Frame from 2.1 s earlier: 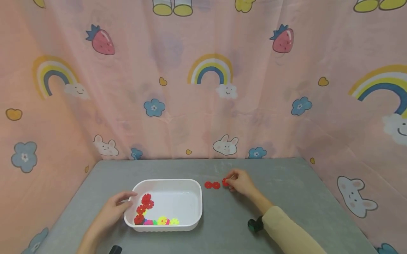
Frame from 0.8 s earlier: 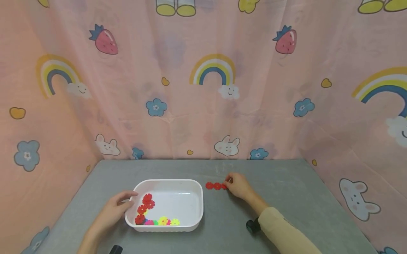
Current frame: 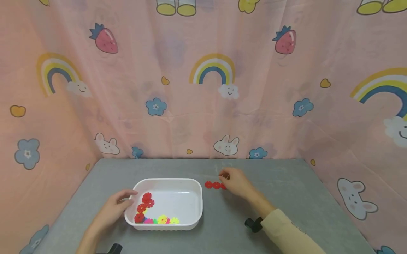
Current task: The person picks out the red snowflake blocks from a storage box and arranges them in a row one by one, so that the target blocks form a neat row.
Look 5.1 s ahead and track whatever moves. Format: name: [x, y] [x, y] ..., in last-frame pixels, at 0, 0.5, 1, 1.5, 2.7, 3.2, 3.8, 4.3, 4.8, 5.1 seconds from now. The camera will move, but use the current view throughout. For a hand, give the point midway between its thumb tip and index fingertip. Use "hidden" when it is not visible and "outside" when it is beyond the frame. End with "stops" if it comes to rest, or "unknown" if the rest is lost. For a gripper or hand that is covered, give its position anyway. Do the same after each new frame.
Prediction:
red snowflake block: [139, 218] [139, 218] [139, 218] [139, 218] [139, 218] [139, 218] [144, 215] [154, 210] [178, 201] [194, 196]
right hand: [224, 177] [207, 179] [183, 188] [161, 202] [146, 217] [147, 217] [153, 211] [163, 207] [187, 198] [203, 194]

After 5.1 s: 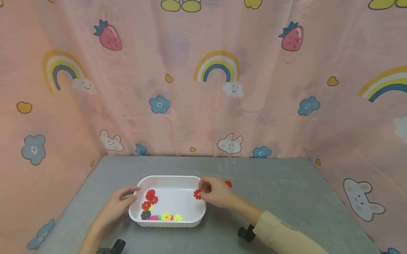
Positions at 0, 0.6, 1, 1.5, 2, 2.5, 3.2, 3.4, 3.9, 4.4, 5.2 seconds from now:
red snowflake block: [198, 194] [229, 187] [236, 183] stops
right hand: [206, 192] [235, 185] [243, 181] [242, 181] [243, 179] [238, 176] [211, 175] [200, 177] [180, 182] [167, 190] [160, 200]

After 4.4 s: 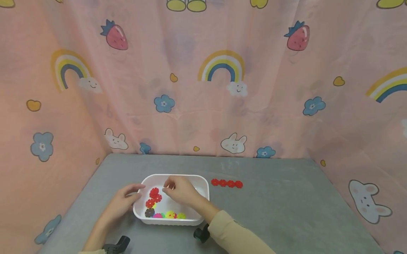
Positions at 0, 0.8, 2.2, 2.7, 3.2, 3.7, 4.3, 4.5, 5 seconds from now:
right hand: [170, 188] [164, 199] [167, 202] stops

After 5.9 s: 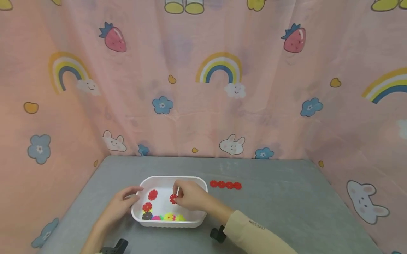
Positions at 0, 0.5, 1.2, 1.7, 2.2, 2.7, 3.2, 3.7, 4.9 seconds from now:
red snowflake block: [174, 199] [201, 185] [235, 182] [240, 184] [246, 185] stops
right hand: [181, 198] [208, 184] [242, 179] [247, 182] [252, 182] [253, 178] [236, 172] [214, 175] [171, 189]

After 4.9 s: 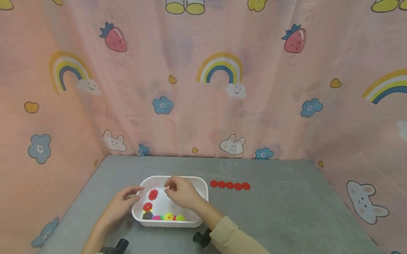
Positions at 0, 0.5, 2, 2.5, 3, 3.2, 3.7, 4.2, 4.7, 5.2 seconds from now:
red snowflake block: [148, 207] [148, 207] [149, 208] [150, 207] [149, 205] [150, 205] [160, 202] [179, 197] [207, 189] [234, 183]
right hand: [171, 189] [161, 197] [156, 207] [158, 207] [158, 203] [158, 204] [169, 201] [187, 194] [214, 187] [239, 181]

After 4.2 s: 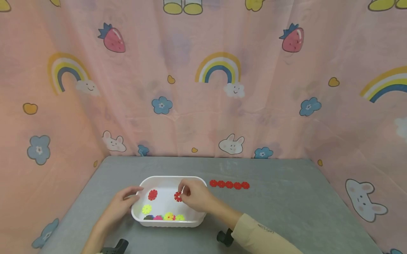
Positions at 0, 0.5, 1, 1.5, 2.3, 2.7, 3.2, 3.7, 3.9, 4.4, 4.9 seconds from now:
red snowflake block: [179, 197] [206, 189] [233, 183] [249, 181] [253, 185] stops
right hand: [187, 194] [213, 187] [239, 180] [255, 179] [260, 182] [260, 180] [250, 174] [230, 175] [222, 177] [203, 179] [190, 182]

